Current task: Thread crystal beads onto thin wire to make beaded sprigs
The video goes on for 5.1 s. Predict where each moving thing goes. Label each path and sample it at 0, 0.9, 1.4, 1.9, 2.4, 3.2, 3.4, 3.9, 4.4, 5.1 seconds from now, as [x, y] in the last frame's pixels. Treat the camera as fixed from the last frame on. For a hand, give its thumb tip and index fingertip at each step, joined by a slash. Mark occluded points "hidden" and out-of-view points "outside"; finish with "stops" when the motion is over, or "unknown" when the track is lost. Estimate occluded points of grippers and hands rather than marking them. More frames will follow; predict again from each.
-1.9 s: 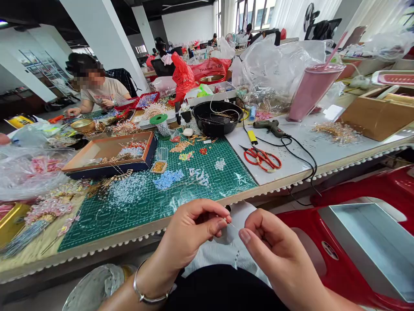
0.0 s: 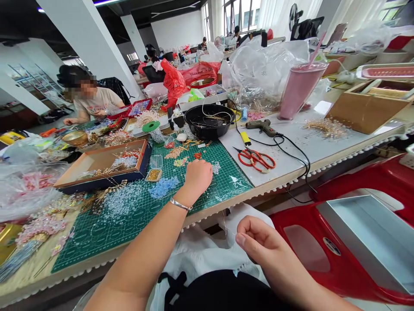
thin wire sprig with blue and clear beads: [241, 267] [225, 276] [216, 287] [198, 298] [200, 297] [202, 257] [205, 261] outside [195, 279] [202, 287]
pale blue flower bead: hidden hidden hidden hidden hidden [190, 246] [194, 252] [194, 278] hidden hidden
left hand: [210, 168]/[211, 175] [215, 244]/[211, 239] [214, 269]/[211, 258] [189, 261]/[194, 260] [154, 201]/[158, 199] [190, 247]/[186, 251] [193, 253]/[188, 256] [197, 285]/[192, 283] [178, 236]/[182, 238] [156, 174]/[156, 169]
right hand: [234, 231]/[243, 246] [224, 251]/[236, 269] [213, 262]/[226, 278] [199, 254]/[207, 262] [193, 264]/[208, 274] [206, 262]/[212, 278] [209, 264]/[215, 282] [200, 272]/[210, 285] [199, 250]/[210, 268] [200, 264]/[212, 272]

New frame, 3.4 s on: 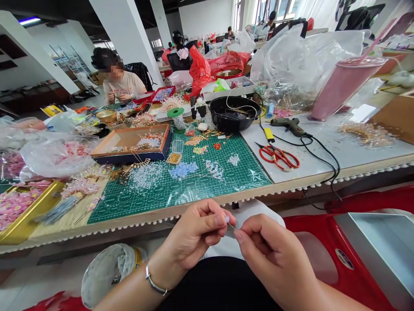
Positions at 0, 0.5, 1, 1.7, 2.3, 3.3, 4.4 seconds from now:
thin wire sprig with blue and clear beads: [235, 229] [231, 266] [222, 243] [228, 251] [245, 243] [244, 248] [239, 270]
pale blue flower bead: [227, 219] [229, 238] hidden hidden hidden hidden hidden
left hand: [228, 219]/[221, 221] [232, 243]/[227, 241] [210, 206]/[212, 208] [180, 155]/[179, 151] [221, 192]/[220, 196] [244, 244]/[241, 242] [237, 249]/[251, 247]
right hand: [239, 231]/[244, 247] [231, 236]/[238, 250] [228, 220]/[235, 238] [227, 232]/[237, 241] [252, 225]/[262, 243] [250, 247]/[265, 269] [243, 239]/[249, 259]

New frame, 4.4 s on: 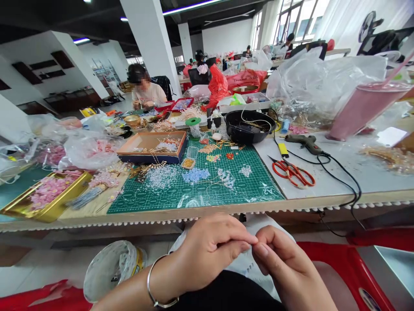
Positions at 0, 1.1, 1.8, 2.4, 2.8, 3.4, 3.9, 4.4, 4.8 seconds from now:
thin wire sprig with blue and clear beads: [250, 266] [248, 270] [228, 238] [229, 241] [226, 242] [226, 248] [242, 249] [243, 253] [245, 255]
left hand: [250, 246]/[262, 247] [257, 280]/[255, 272] [245, 248]/[237, 239] [244, 254]/[238, 242] [242, 252]/[240, 245] [241, 259]/[239, 249] [241, 248]/[244, 237] [243, 256]/[240, 259] [245, 256]/[240, 261]
right hand: [254, 240]/[258, 261] [264, 234]/[265, 255] [258, 248]/[264, 264] [257, 264]/[263, 277] [253, 263]/[260, 278] [252, 249]/[255, 262] [256, 254]/[251, 265] [259, 259]/[259, 271] [265, 260]/[262, 264]

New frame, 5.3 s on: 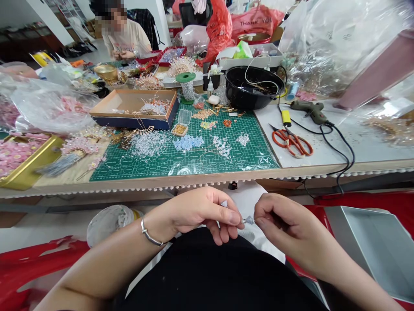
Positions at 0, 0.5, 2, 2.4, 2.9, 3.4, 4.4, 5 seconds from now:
thin wire sprig with blue and clear beads: [246, 219] [246, 222] [239, 204] [226, 196] [211, 187] [218, 189] [233, 186] [243, 209]
left hand: [241, 223]/[242, 226] [243, 223]/[242, 229] [239, 203]/[238, 213] [235, 194]/[229, 204] [230, 185]/[229, 196] [235, 186]/[242, 192] [237, 192]/[237, 193] [246, 218]/[242, 221]
right hand: [261, 220]/[264, 231] [261, 225]/[260, 229] [240, 212]/[239, 195] [221, 203]/[219, 188] [231, 205]/[222, 199] unknown

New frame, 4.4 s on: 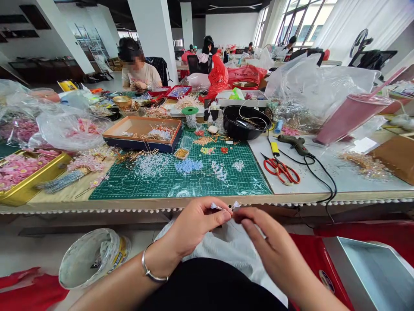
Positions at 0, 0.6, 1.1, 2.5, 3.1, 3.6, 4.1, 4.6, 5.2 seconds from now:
thin wire sprig with blue and clear beads: [230, 208] [238, 230] [236, 220] [237, 222] [240, 230] [241, 229] [243, 239] [243, 240] [239, 238]
left hand: [233, 214]/[233, 215] [241, 239]/[238, 243] [242, 231]/[237, 237] [238, 226]/[234, 234] [240, 240]/[240, 243] [244, 240]/[242, 245] [248, 249]/[245, 254] [244, 246]/[244, 253] [247, 247]/[248, 252]
right hand: [241, 221]/[233, 217] [253, 230]/[251, 236] [247, 220]/[244, 221] [253, 225]/[246, 224] [253, 233]/[248, 219] [254, 234]/[247, 224] [257, 246]/[253, 246] [258, 249]/[249, 243] [255, 253]/[246, 242]

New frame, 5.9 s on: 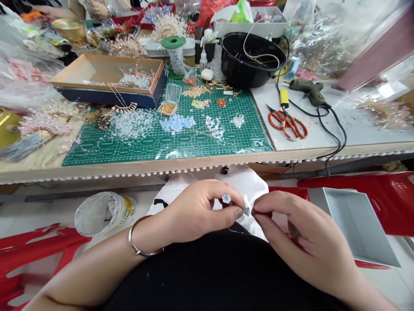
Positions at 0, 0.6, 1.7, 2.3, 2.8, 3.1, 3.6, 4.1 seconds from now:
thin wire sprig with blue and clear beads: [239, 206] [238, 209] [244, 206] [244, 207] [246, 208] [248, 207] [244, 210] [239, 196]
left hand: [242, 213]/[247, 218] [248, 219]/[245, 222] [242, 211]/[237, 220] [240, 212]/[237, 218] [247, 220]/[243, 226] [251, 221]/[248, 221] [250, 219]/[249, 219] [251, 208]/[242, 216]
right hand: [261, 217]/[256, 215] [257, 224]/[244, 215] [262, 215]/[255, 217] [261, 218]/[258, 226] [260, 217]/[257, 221] [263, 217]/[261, 223] [264, 221]/[258, 218] [263, 210]/[256, 204]

